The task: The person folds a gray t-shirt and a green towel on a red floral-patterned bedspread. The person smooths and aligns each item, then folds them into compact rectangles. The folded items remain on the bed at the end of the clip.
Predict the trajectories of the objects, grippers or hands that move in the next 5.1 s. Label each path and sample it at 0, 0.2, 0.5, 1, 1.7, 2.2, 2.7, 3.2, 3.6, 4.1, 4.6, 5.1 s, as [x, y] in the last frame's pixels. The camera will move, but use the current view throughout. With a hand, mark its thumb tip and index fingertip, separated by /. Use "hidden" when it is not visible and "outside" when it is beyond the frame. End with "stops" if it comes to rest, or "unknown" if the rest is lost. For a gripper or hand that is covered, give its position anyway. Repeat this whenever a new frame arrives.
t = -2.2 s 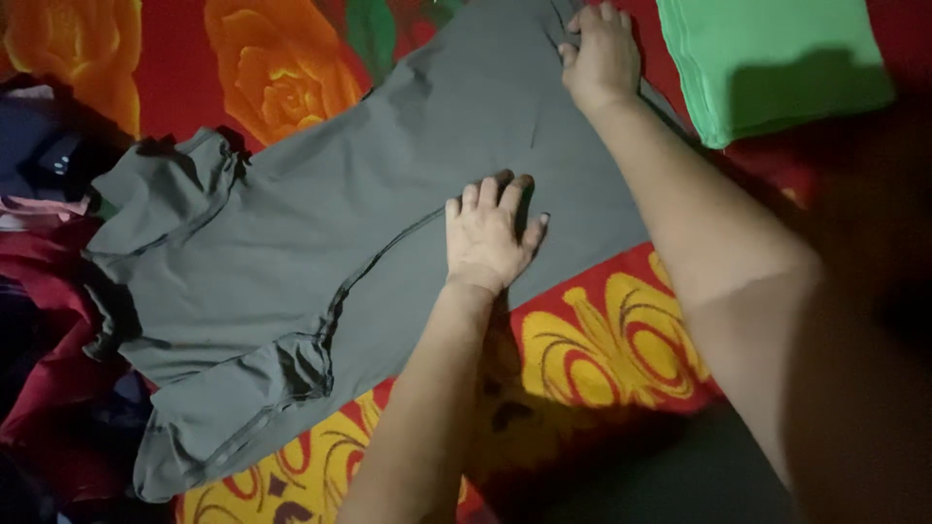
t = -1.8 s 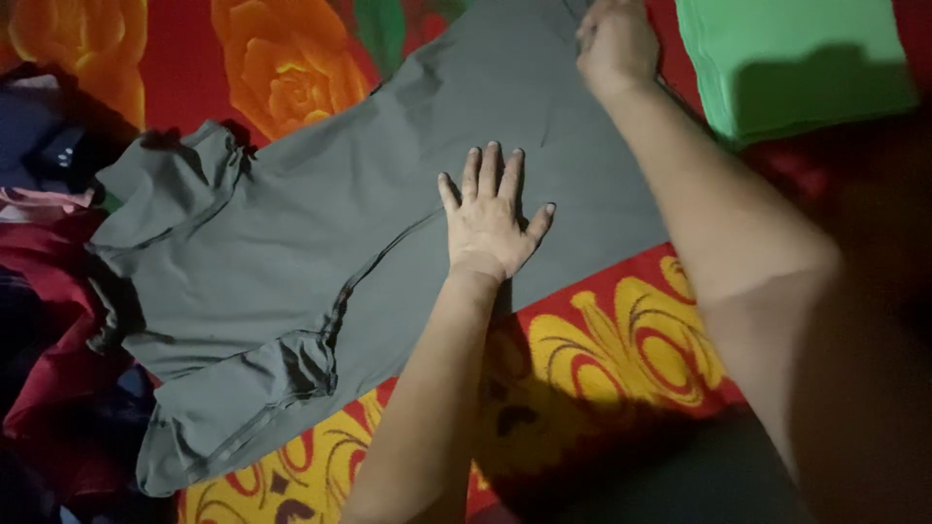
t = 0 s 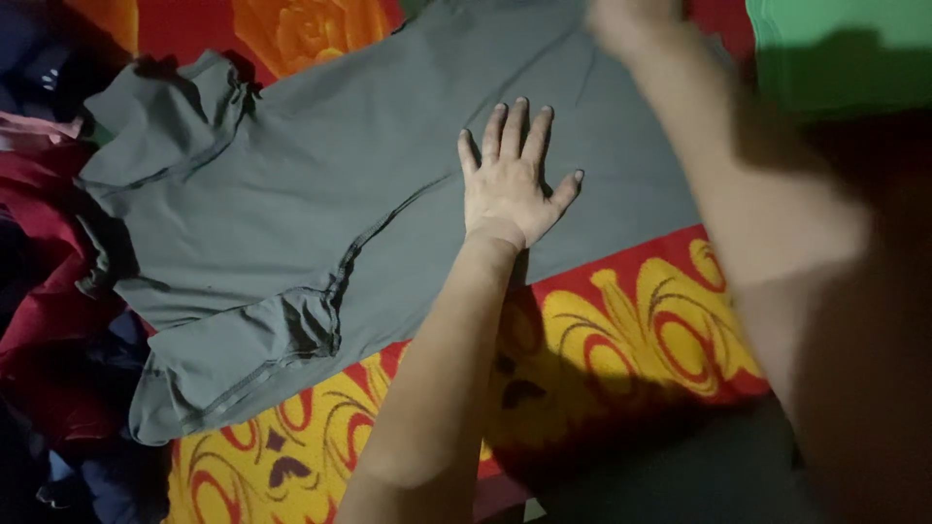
gray t-shirt: [430, 182] [425, 184] [423, 184] [421, 192] [419, 204] [428, 221] [432, 218] [423, 214] [429, 205] [432, 222] [437, 250] [442, 256]
left hand: [574, 177]/[540, 109] [572, 175]/[537, 112] [566, 176]/[532, 110] [561, 170]/[526, 107] [374, 147]/[320, 116] [319, 155]/[295, 104] [319, 150]/[286, 102] [266, 142]/[258, 117] [229, 133]/[218, 135] [280, 255]/[273, 245] [326, 334]/[321, 321] [449, 216]/[447, 205]
right hand: [604, 18]/[614, 15] [509, 86]/[500, 46] [532, 13]/[565, 5] unknown

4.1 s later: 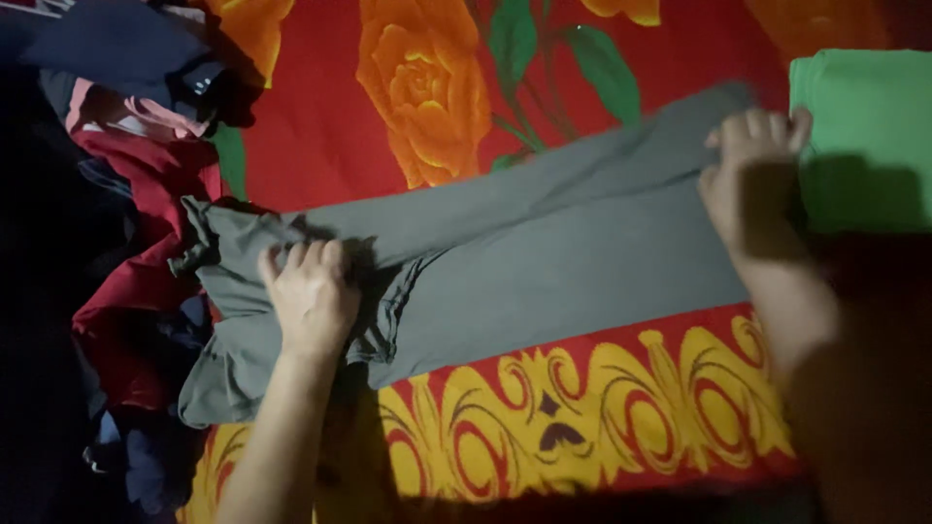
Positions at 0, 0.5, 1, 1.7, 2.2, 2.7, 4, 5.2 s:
gray t-shirt: [495, 262] [493, 289] [494, 294] [496, 301] [497, 293] [510, 292] [513, 293] [524, 291]
left hand: [341, 266]/[337, 255] [368, 352]/[365, 337] [514, 261]/[515, 249] [538, 283]/[515, 228] [538, 287]/[511, 228] [541, 286]/[519, 226] [820, 228]/[797, 221] [663, 243]/[669, 201]
right hand: [718, 159]/[716, 143] [723, 214]/[710, 208] [719, 226]/[719, 214] [545, 245]/[546, 201] [615, 204]/[671, 163] [640, 220]/[684, 181] [600, 251]/[631, 205] [626, 256]/[640, 217]

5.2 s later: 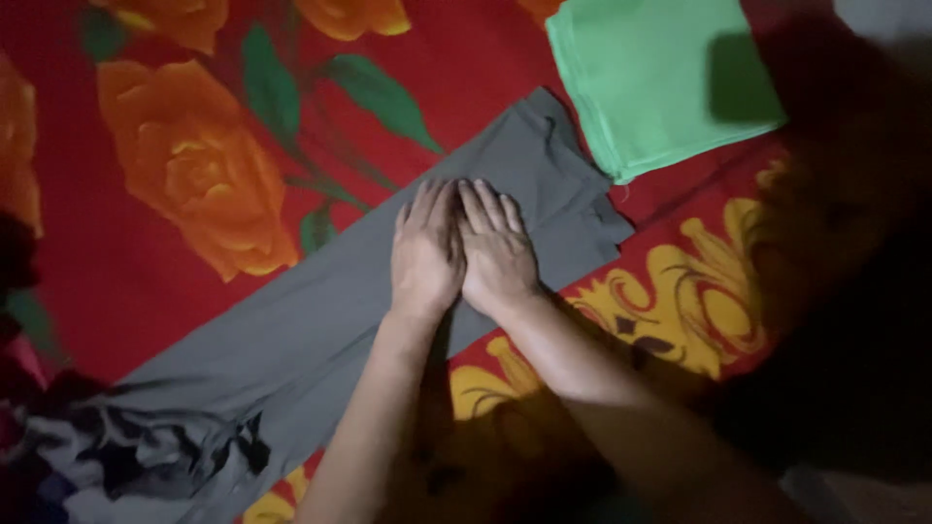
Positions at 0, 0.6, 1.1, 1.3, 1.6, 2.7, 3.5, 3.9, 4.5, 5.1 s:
gray t-shirt: [357, 313] [350, 335] [353, 335] [351, 334] [351, 335] [348, 337] [320, 349] [322, 352] [312, 364] [311, 366]
left hand: [455, 221]/[445, 181] [381, 301]/[311, 271] [300, 332]/[225, 328] [252, 353]/[174, 371] [217, 367]/[135, 389] [204, 380]/[128, 389] [171, 415]/[120, 406] [135, 430]/[33, 478] [61, 511]/[34, 491] [152, 496]/[106, 494]
right hand: [447, 241]/[448, 200] [450, 247]/[445, 205] [315, 319]/[319, 270] [316, 312]/[331, 259] [318, 311]/[332, 258] [322, 314]/[333, 261] [216, 451]/[193, 407] [225, 449]/[216, 389] [220, 421]/[215, 420] [215, 440]/[208, 442]

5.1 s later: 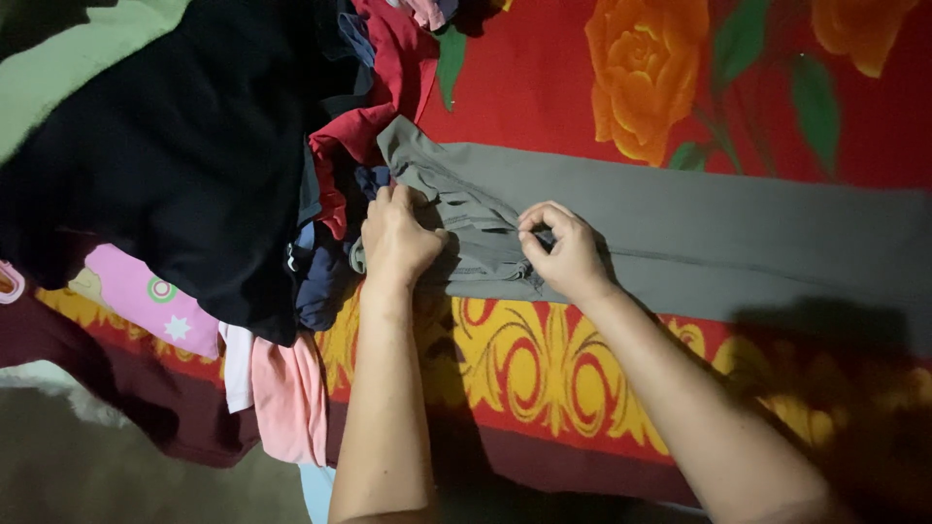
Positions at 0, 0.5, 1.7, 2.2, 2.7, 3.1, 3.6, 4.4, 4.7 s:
left hand: [437, 233]/[418, 207] [398, 217]/[394, 204] [415, 162]/[408, 167] [417, 161]/[408, 163] [461, 165]/[464, 147] [511, 188]/[468, 150] [511, 188]/[484, 144] [409, 173]/[399, 158] [423, 183]/[398, 192]
right hand: [524, 235]/[525, 232] [528, 237]/[524, 236] [545, 194]/[539, 197] [540, 208]/[548, 195] [543, 207]/[552, 171] [531, 218]/[532, 187] [528, 218]/[530, 183] [539, 210]/[547, 176] [505, 242]/[510, 202]

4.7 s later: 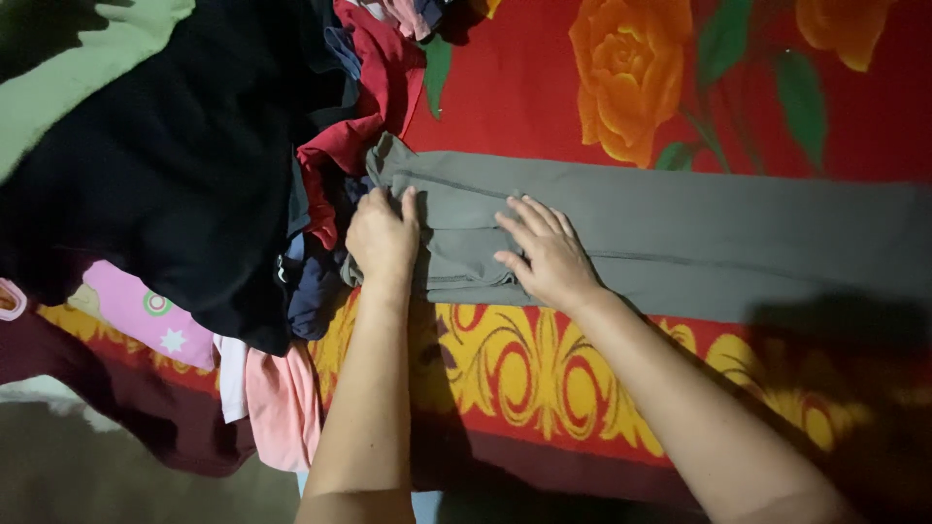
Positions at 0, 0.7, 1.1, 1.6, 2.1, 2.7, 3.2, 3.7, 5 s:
left hand: [412, 195]/[388, 204] [402, 170]/[395, 180] [392, 150]/[386, 136] [404, 157]/[411, 157] [406, 153]/[399, 158] [448, 154]/[448, 136] [464, 177]/[410, 154] [482, 180]/[428, 152] [558, 229]/[527, 174]
right hand: [495, 252]/[499, 211] [505, 251]/[520, 209] [506, 250]/[518, 208] [508, 251]/[520, 208] [508, 252]/[520, 208] [508, 250]/[523, 210] [511, 250]/[523, 206] [510, 249]/[523, 204] [637, 210]/[677, 181]

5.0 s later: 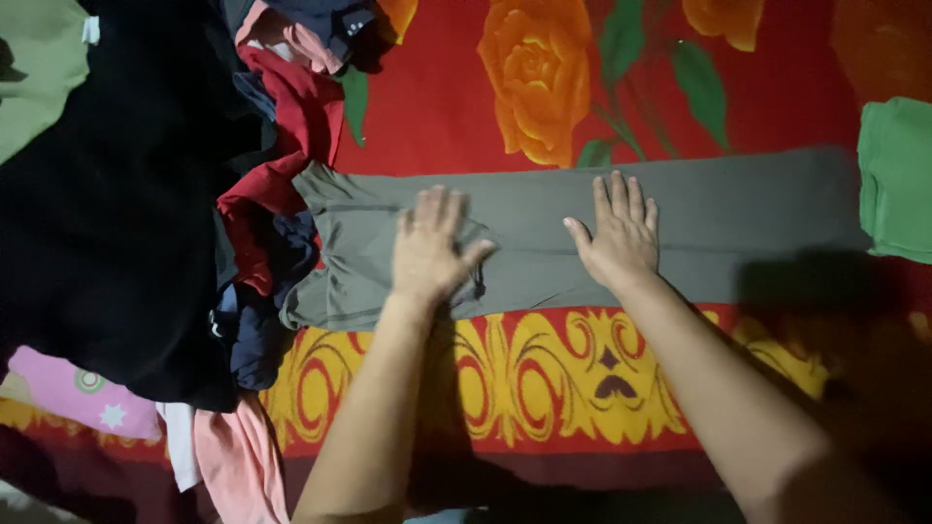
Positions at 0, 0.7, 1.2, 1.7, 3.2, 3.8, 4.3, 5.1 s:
left hand: [495, 245]/[458, 195] [505, 252]/[474, 201] [525, 270]/[522, 241] [529, 308]/[523, 298] [574, 265]/[559, 211] [573, 268]/[558, 213] [616, 257]/[603, 201] [697, 252]/[679, 187]
right hand: [569, 215]/[603, 181] [518, 293]/[519, 238] [532, 315]/[528, 261] [561, 308]/[567, 299] [631, 203]/[676, 166] [624, 209]/[669, 177] [663, 211]/[692, 168] [757, 176]/[807, 148]

